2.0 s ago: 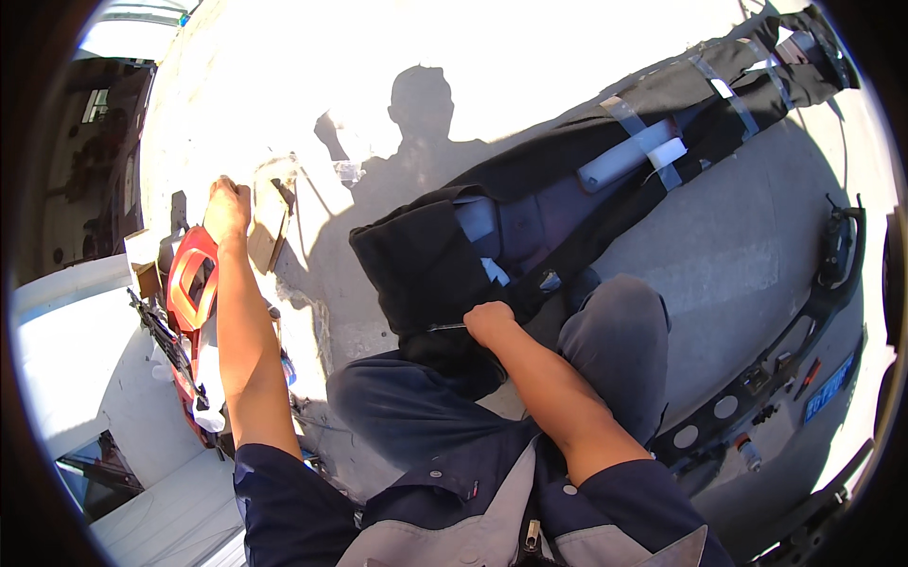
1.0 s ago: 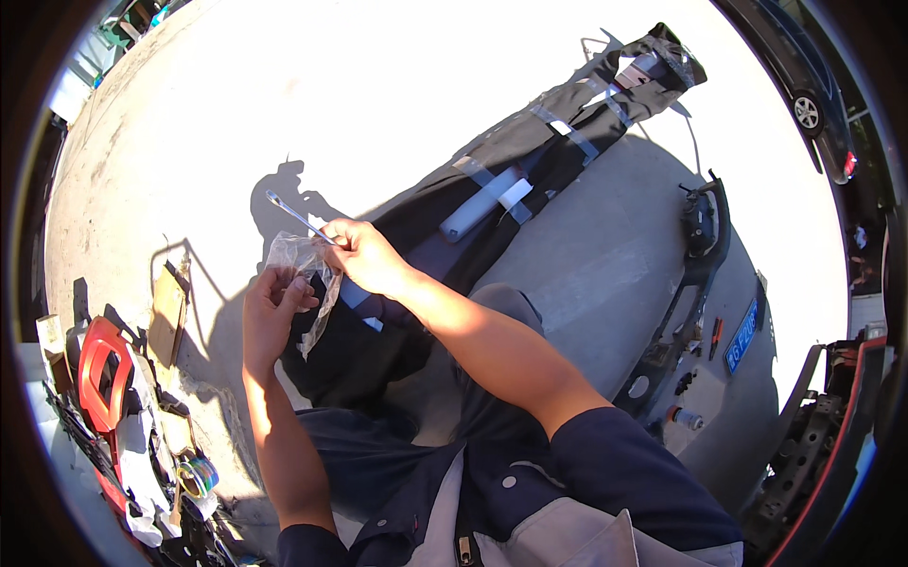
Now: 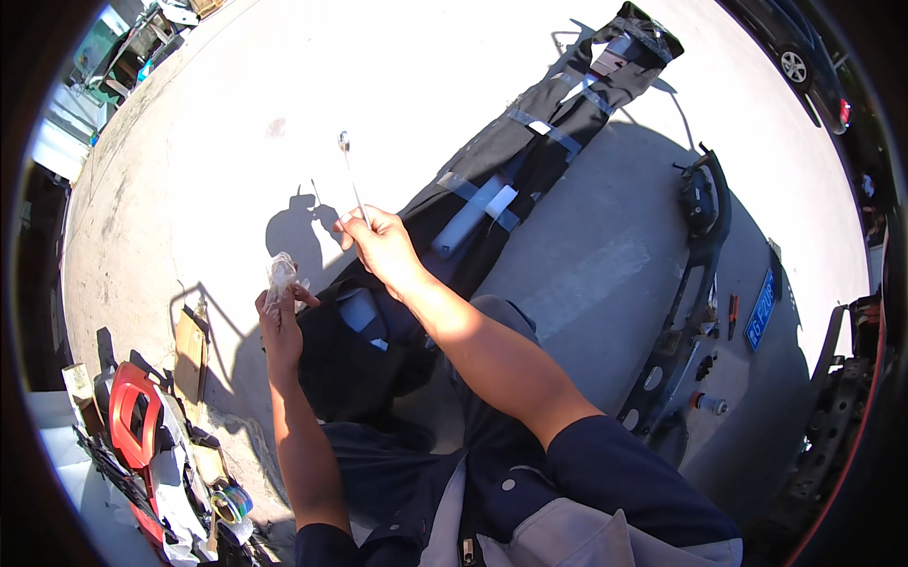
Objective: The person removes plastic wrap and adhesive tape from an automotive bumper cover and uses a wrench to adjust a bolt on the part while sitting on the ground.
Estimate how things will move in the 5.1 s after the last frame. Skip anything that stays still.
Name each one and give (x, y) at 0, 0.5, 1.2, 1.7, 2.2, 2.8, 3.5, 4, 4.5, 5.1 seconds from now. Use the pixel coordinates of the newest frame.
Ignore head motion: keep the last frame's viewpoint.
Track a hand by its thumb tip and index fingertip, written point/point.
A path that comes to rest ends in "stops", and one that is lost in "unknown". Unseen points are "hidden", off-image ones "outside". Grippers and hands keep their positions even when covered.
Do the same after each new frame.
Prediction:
silver combination wrench: (355, 187) (323, 210) (312, 214) (372, 165) (496, 169) (514, 196) hidden hidden hidden (539, 200)
bumper cover wrapped in black felt: (471, 215) (472, 211) (448, 191) stops
long strip of clear tape: (497, 210) (497, 210) (497, 210) (497, 210) (477, 211) (461, 212) (466, 199) (468, 212) (464, 213) (508, 265)
left hand: (293, 285)/(307, 289) (393, 386)/(388, 379) (293, 300)/(284, 292) (377, 208)/(373, 183) (465, 163)/(468, 157) (435, 193)/(431, 202) (465, 198)/(469, 204) (466, 212)/(474, 213) (470, 215)/(481, 218) (519, 276)/(517, 275)
right hand: (346, 218)/(337, 228) (315, 245)/(316, 255) (311, 250)/(316, 258) (378, 190)/(390, 187) (477, 188)/(475, 193) (525, 202)/(524, 198) (469, 184)/(470, 186) (464, 199)/(470, 199) (466, 210)/(473, 213) (550, 205)/(555, 206)

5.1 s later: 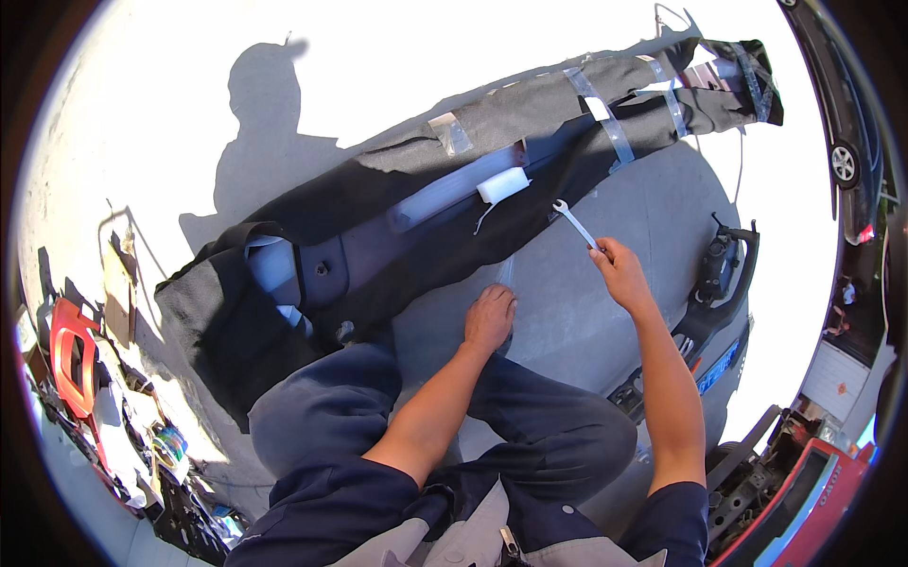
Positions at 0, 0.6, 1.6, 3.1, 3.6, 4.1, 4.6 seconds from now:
silver combination wrench: (580, 230) (575, 300) (552, 314) stops
long strip of clear tape: (505, 274) (508, 275) (483, 225) stops
short piece of clear tape: (346, 330) (346, 330) (347, 334) (291, 396) (523, 369) (652, 433) (716, 460)
left hand: (515, 301)/(512, 296) (513, 317)/(517, 305) (345, 328)/(345, 313) (298, 388)/(298, 386) (432, 225)/(417, 160) (656, 333)/(663, 309) (644, 312)/(654, 288)
right hand: (593, 250)/(596, 248) (576, 315)/(580, 317) (406, 293)/(405, 276) (377, 311)/(375, 306) (480, 194)/(401, 205) (696, 323)/(654, 347) (704, 307)/(667, 308)

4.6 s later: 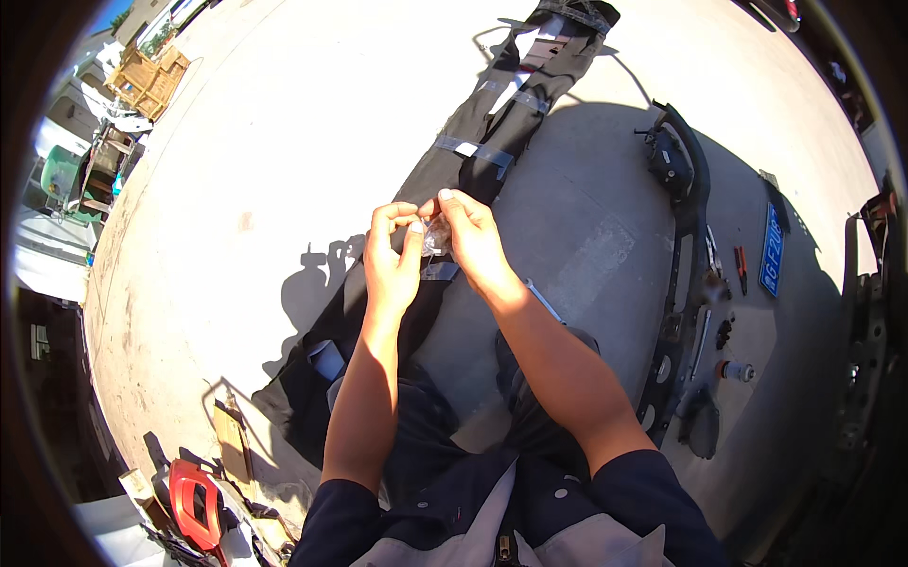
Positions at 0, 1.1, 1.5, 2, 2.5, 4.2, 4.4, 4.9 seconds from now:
long strip of clear tape: (440, 271) (439, 277) (442, 278) (446, 290) hidden (449, 299) (444, 298) hidden
left hand: (416, 226)/(410, 213) (414, 293)/(408, 278) (422, 284)/(416, 275) (467, 244)/(462, 232) (465, 240)/(462, 236) (435, 288)/(437, 274) (432, 279)/(430, 269) (483, 304)/(477, 301)
right hand: (443, 193)/(423, 214) (528, 193)/(540, 180) (543, 178)/(538, 168) (527, 190)/(535, 177) (516, 170)/(525, 160) (482, 172)/(491, 159) stops

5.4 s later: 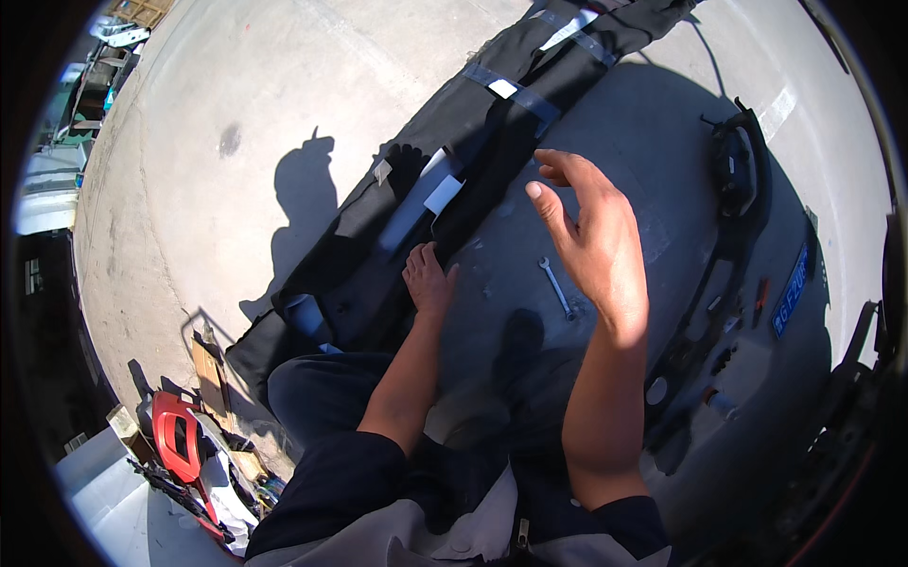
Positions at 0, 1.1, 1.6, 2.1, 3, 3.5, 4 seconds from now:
bumper cover wrapped in black felt: (430, 184) (419, 165) (379, 140) (341, 84) (280, 42) (377, 102) (380, 115)
long strip of clear tape: hidden (425, 251) (458, 247) (457, 283) (451, 340) (456, 179) (431, 146)
left hand: (452, 263)/(433, 247) (371, 231)/(359, 221) (299, 152)/(291, 158) (236, 56)/(222, 81) outside/(186, 6) (279, 155)/(262, 152) (286, 150)/(273, 155)
right hand: (534, 186)/(550, 160) (442, 233)/(444, 247) (483, 290)/(492, 299) (488, 340)/(494, 333) (435, 340)/(437, 335) (463, 170)/(485, 133) (451, 130)/(451, 127)

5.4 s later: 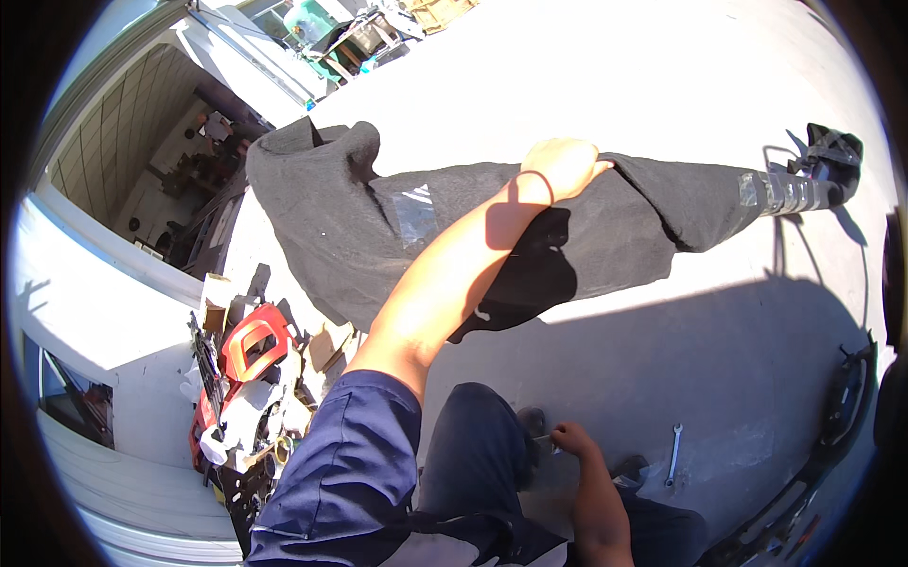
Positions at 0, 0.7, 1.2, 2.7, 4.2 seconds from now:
bumper cover wrapped in black felt: (603, 220) (606, 290) (638, 308) (630, 300) (630, 300)
long strip of clear tape: (546, 444) (616, 383) (721, 388) (667, 406) (644, 417)
left hand: (609, 167)/(582, 164) (597, 344)/(586, 331) (605, 376)/(607, 363) (663, 356)/(677, 335) (637, 424)/(642, 417)
right hand: (551, 436)/(552, 437) (630, 381)/(625, 388) (721, 384)/(719, 388) (684, 369)/(674, 398) (656, 367)/(656, 402)

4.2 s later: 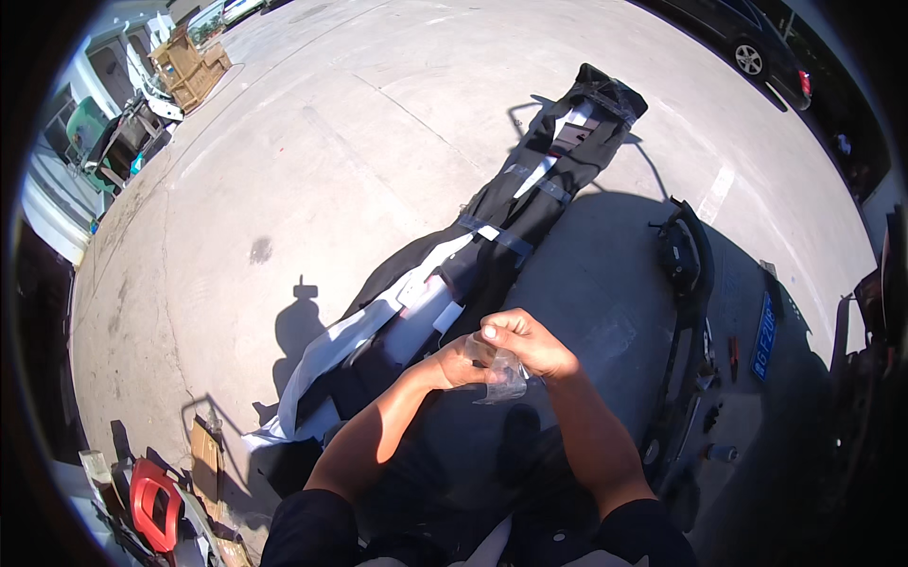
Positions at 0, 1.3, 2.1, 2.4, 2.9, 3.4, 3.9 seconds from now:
long strip of clear tape: (499, 371) (512, 311) (489, 316) (480, 324) (450, 330) (454, 324) (488, 329)
left hand: (499, 381)/(500, 374) (526, 318)/(516, 300) (490, 314)/(475, 281) (481, 308)/(485, 295) (446, 314)/(450, 291) (442, 304)/(443, 286) (505, 343)/(486, 312)
right hand: (483, 327)/(500, 354) (515, 292)/(523, 286) (543, 279)/(533, 283) (513, 294)/(490, 297) (483, 303)/(436, 321) (473, 305)/(459, 326) (504, 284)/(499, 294)

